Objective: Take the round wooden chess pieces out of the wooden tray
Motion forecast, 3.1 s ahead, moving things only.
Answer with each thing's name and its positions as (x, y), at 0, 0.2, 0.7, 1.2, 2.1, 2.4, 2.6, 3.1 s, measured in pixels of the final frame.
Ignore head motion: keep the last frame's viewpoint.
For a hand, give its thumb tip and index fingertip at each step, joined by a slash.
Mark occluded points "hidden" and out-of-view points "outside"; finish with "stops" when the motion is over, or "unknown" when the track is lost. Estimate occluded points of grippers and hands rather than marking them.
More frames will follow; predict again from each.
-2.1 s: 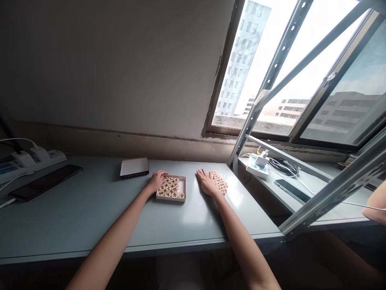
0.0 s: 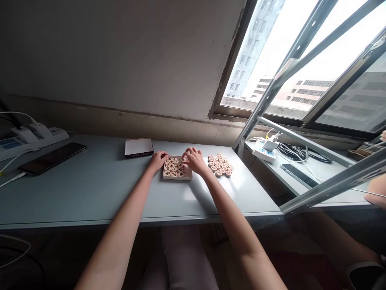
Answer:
round wooden chess piece: (185, 160) (197, 156) hidden hidden hidden hidden hidden hidden
round wooden chess piece: hidden hidden hidden hidden (179, 172) (180, 169) (187, 165) (206, 169)
right hand: (183, 160)/(183, 157) (197, 158)/(198, 155) (199, 162)/(197, 159) (180, 166)/(181, 163) (184, 173)/(180, 169) (183, 172)/(179, 168) (185, 169)/(187, 166) (207, 170)/(203, 165)

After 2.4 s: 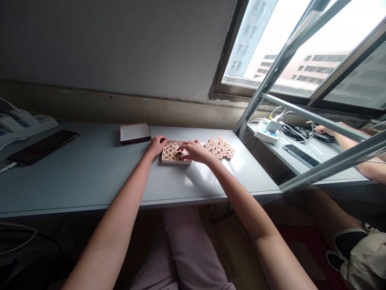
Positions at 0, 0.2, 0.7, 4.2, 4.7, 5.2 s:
round wooden chess piece: (179, 154) (186, 149) (206, 153) hidden hidden hidden
round wooden chess piece: hidden hidden hidden (167, 144) (172, 142) (202, 143)
right hand: (182, 156)/(178, 153) (185, 153)/(186, 150) (207, 153)/(203, 149) (170, 150)/(165, 144) (175, 144)/(170, 143) (197, 145)/(196, 142)

